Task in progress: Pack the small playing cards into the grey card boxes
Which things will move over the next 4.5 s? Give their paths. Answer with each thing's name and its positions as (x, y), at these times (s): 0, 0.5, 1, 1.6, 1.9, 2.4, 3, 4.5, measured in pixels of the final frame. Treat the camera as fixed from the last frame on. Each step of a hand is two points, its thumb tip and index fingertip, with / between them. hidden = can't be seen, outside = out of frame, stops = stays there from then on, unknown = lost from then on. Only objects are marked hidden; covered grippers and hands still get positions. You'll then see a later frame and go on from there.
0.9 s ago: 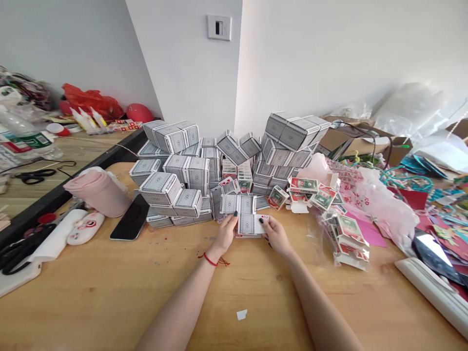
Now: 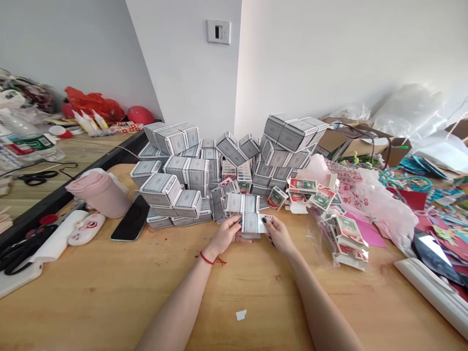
right hand: (264, 219)/(263, 224) (264, 221)/(263, 226) (266, 220)/(264, 226) (267, 220)/(267, 226) (262, 221)/(260, 227) (261, 222)/(256, 228) (261, 221)/(259, 227) (251, 237)/(250, 216)

